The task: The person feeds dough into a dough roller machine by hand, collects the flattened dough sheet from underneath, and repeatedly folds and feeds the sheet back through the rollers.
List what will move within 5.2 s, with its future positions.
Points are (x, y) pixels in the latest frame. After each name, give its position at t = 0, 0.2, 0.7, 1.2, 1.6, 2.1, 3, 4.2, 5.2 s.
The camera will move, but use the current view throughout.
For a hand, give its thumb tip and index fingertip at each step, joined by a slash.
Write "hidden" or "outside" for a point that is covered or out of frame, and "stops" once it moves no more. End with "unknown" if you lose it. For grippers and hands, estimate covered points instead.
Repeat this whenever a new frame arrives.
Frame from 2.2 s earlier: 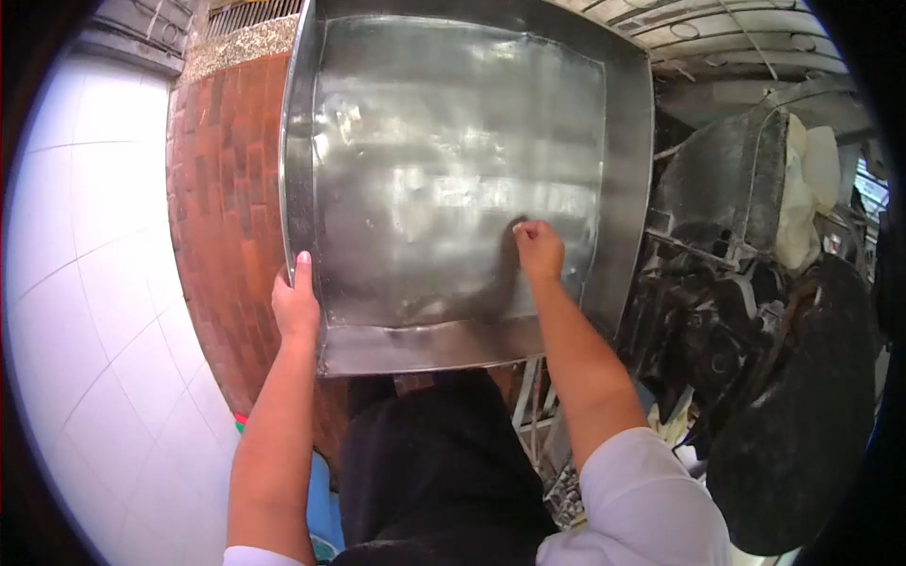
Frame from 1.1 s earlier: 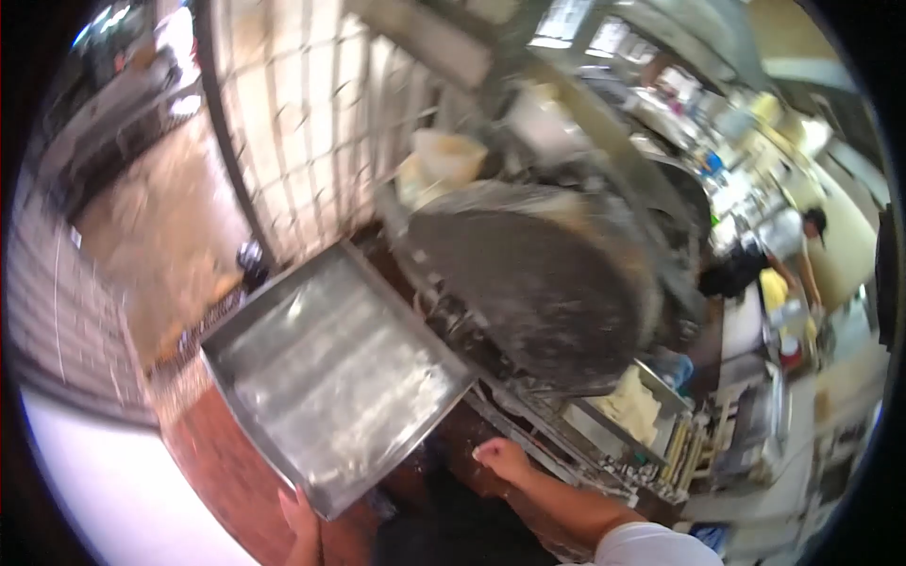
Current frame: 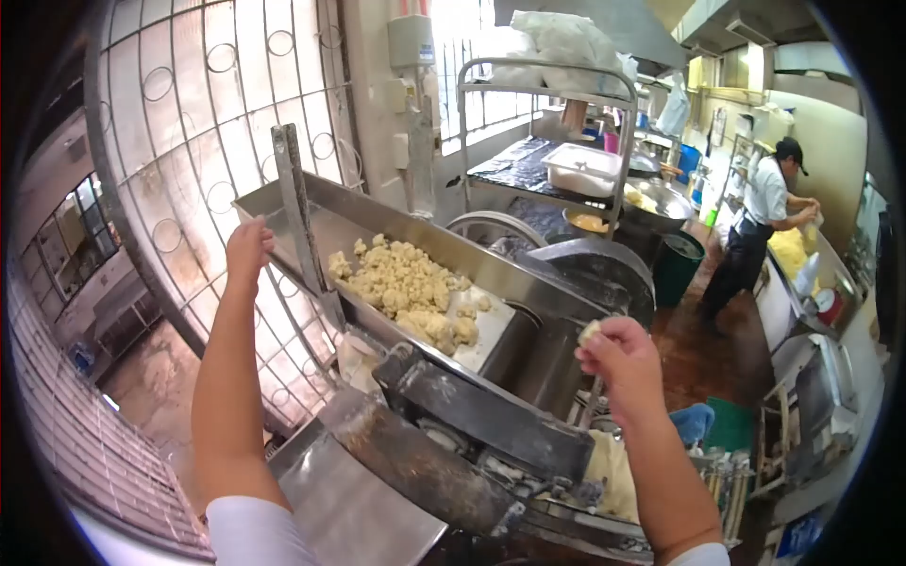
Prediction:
small dough scrap: (589, 334) (467, 263) hidden hidden hidden hidden hidden hidden hidden
pile of crumbly dough: (405, 287) (405, 287) (408, 288) (409, 294) (408, 294) (408, 294) (403, 294) (369, 304) (455, 344)
long metal lever: (300, 212) (300, 212) (300, 212) (300, 212) (300, 212) (308, 208) (356, 203) stops
left hand: (261, 215)/(266, 220) (320, 222)/(303, 221) (373, 254)/(355, 279) (391, 232)/(389, 249) (314, 176)/(319, 173) (279, 235)/(295, 201) (444, 350)/(434, 311) (378, 241)/(347, 234) (519, 308)/(494, 318)
right hand: (594, 335)/(596, 328) (471, 273)/(473, 264) (522, 331)/(523, 325) (518, 339)/(520, 336) (520, 340)/(522, 335) (543, 324)/(544, 317) (704, 412)/(700, 413) (680, 427)/(678, 430) (658, 443)/(656, 444)

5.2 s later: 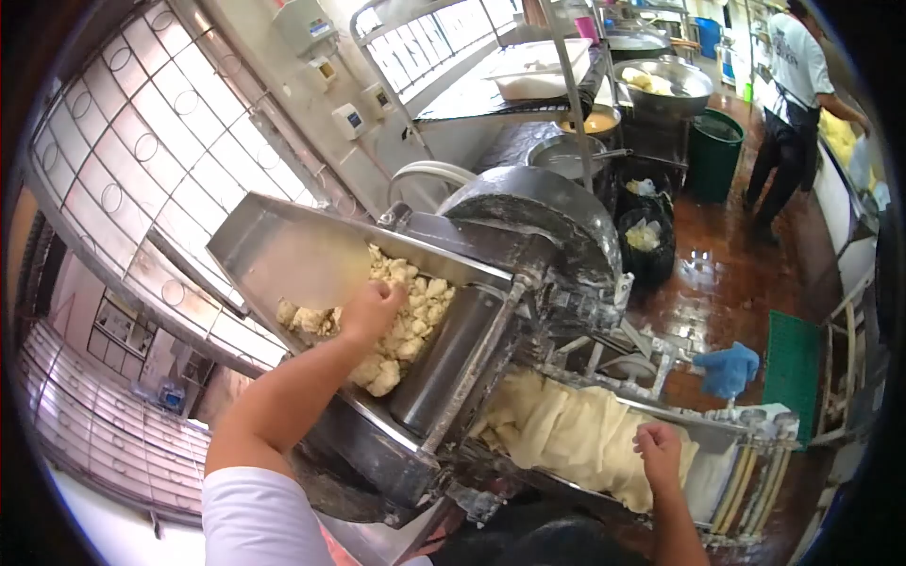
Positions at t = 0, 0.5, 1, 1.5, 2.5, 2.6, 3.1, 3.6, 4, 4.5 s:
pile of crumbly dough: (395, 318) (389, 315) (382, 301) (386, 305) (388, 295) (387, 296) (401, 301) (411, 314) (409, 319) (411, 311)
flattened dough sheet: hidden hidden hidden (527, 413) (552, 418) (556, 421) (584, 431) (584, 431) (593, 431) (548, 417)
left hand: (403, 285)/(389, 299) (417, 299)/(403, 310) (421, 321)/(405, 341) (312, 281)/(293, 282) (431, 283)/(421, 300) (434, 284)/(424, 301) (312, 236)/(305, 228) (384, 259)/(379, 256) (409, 258)/(401, 270) (425, 292)/(418, 301)
right hand: (642, 429)/(640, 430) (539, 382)/(523, 395) (470, 334)/(444, 338) (492, 371)/(483, 373) (612, 436)/(613, 430) (624, 437)/(627, 432) (535, 401)/(532, 398) (493, 330)/(459, 335) (528, 364)/(503, 372) (576, 417)/(576, 407)

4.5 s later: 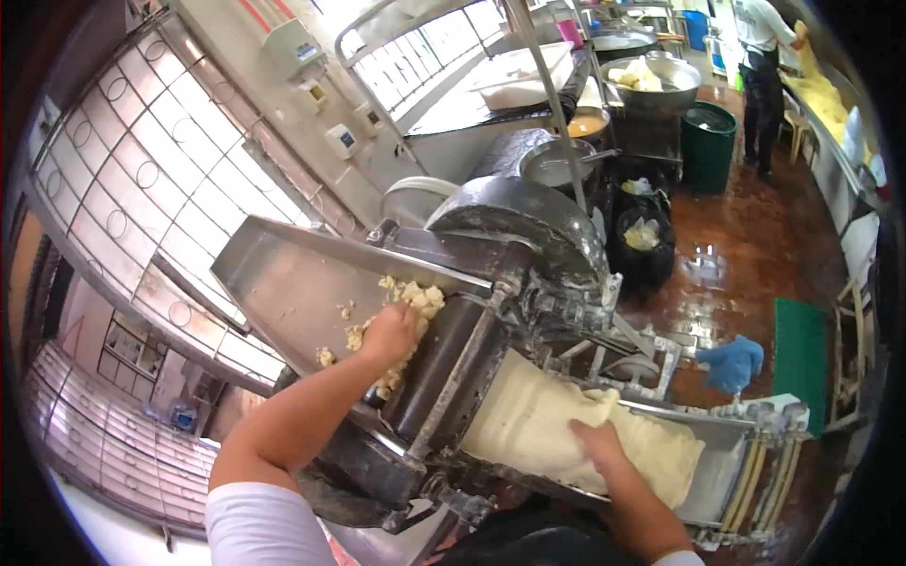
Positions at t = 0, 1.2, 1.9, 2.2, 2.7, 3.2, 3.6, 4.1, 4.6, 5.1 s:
pile of crumbly dough: (402, 323) (409, 330) (418, 346) (418, 341) hidden hidden hidden hidden hidden hidden
flattened dough sheet: (545, 422) (567, 433) (591, 434) (591, 434) (549, 415) (578, 439) stops
left hand: (413, 304)/(408, 312) (424, 289)/(419, 299) (373, 270)/(368, 278) (386, 310)/(385, 314) (200, 427)/(213, 424) (410, 527)/(416, 541) (448, 521)/(449, 526) (438, 519)/(474, 511) (460, 495)/(471, 489) (448, 486)/(477, 491)
right hand: (571, 420)/(572, 411) (665, 425)/(666, 420) (475, 334)/(443, 336) (508, 357)/(474, 361) (576, 384)/(549, 389) (605, 431)/(610, 429) (618, 447)/(620, 446) (636, 368)/(632, 366) (558, 305)/(569, 302) (566, 318)/(580, 294)

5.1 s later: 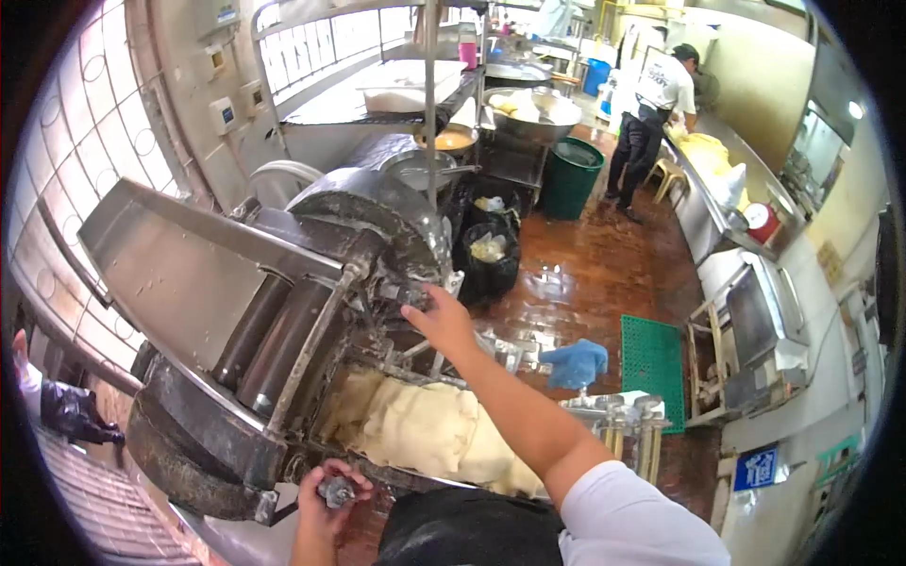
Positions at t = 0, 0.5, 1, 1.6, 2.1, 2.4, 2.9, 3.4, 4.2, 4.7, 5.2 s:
flattened dough sheet: (429, 429) (429, 429) (429, 429) (429, 429) (429, 429) (429, 429) (434, 421) (429, 424) (438, 428) (435, 425) (469, 430)
left hand: (311, 468)/(339, 472) (363, 481)/(362, 463) (335, 510)/(341, 503) (341, 498)/(338, 478) (335, 508)/(333, 467) (367, 491)/(369, 474) (410, 430)/(387, 411) (385, 419)/(361, 411) (393, 418)/(379, 414) (402, 422)/(389, 412) (430, 437)/(418, 419)
right hand: (410, 305)/(425, 286) (443, 335)/(437, 345) (454, 329)/(441, 339) (415, 302)/(417, 305) (423, 309)/(423, 278) (454, 342)/(462, 326) (458, 423)/(461, 430) (452, 427)/(461, 428) (495, 434)/(495, 437) (454, 435)/(465, 421) (504, 429)/(506, 416)

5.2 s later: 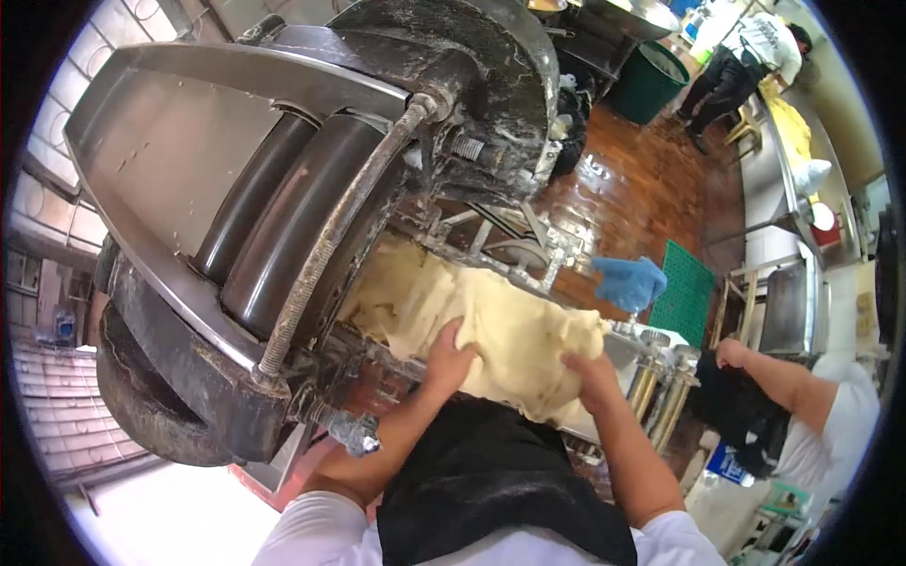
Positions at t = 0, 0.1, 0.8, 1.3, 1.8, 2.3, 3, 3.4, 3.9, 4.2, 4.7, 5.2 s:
flattened dough sheet: (521, 344) (537, 351) (535, 360) (551, 365) (574, 375) (655, 398) hidden (151, 130) (113, 123) (155, 132) (153, 138) (178, 160)
left hand: (471, 342)/(459, 316) (488, 350)/(475, 323) (512, 354)/(493, 322) (522, 371)/(526, 337) (501, 369)/(512, 328) (583, 454)/(606, 363) unknown
right hand: (565, 355)/(567, 335) (580, 365)/(579, 347) (555, 357)/(557, 353) (561, 358)/(558, 350) (605, 383)/(602, 362) (700, 379)/(668, 342) unknown

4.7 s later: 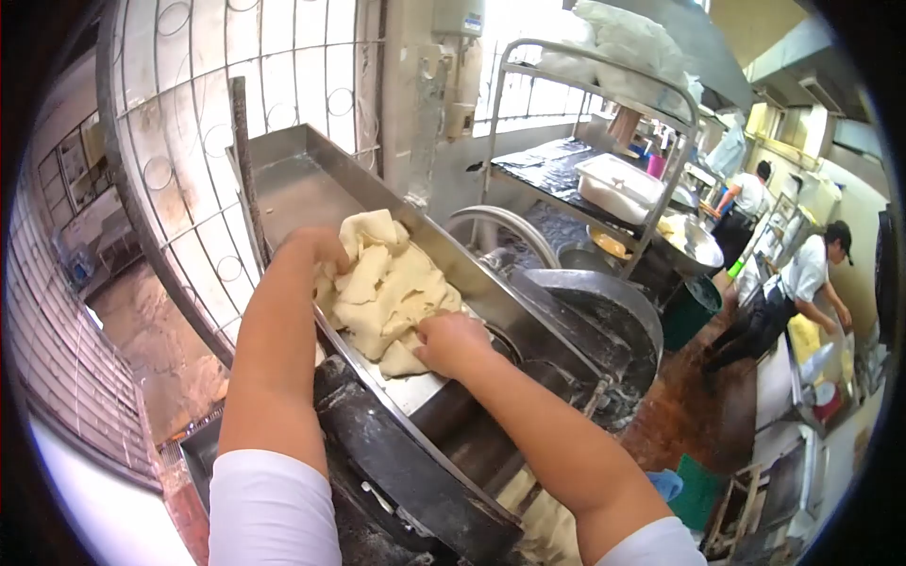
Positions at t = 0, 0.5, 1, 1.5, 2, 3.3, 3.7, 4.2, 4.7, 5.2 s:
flattened dough sheet: (388, 293) (434, 344) (439, 357) (443, 366) (445, 373) (560, 511) (562, 513) (606, 548) (649, 558) (618, 559)
left hand: (340, 271)/(332, 258) (414, 309)/(420, 302) (432, 308)/(427, 306) (441, 316)/(425, 311) (452, 347)/(431, 348) (476, 474)/(476, 471) (508, 480)/(508, 473) (635, 542)/(641, 529) outside/(614, 562) (518, 516)/(502, 488)
right hand: (421, 347)/(431, 338) (624, 349)/(617, 347) (532, 443)/(504, 448) (480, 414)/(456, 411) (509, 453)/(496, 452) (645, 534)/(639, 526) (643, 537)/(635, 533) (651, 531)/(629, 531) (685, 550)/(667, 549) (633, 553)/(640, 545)

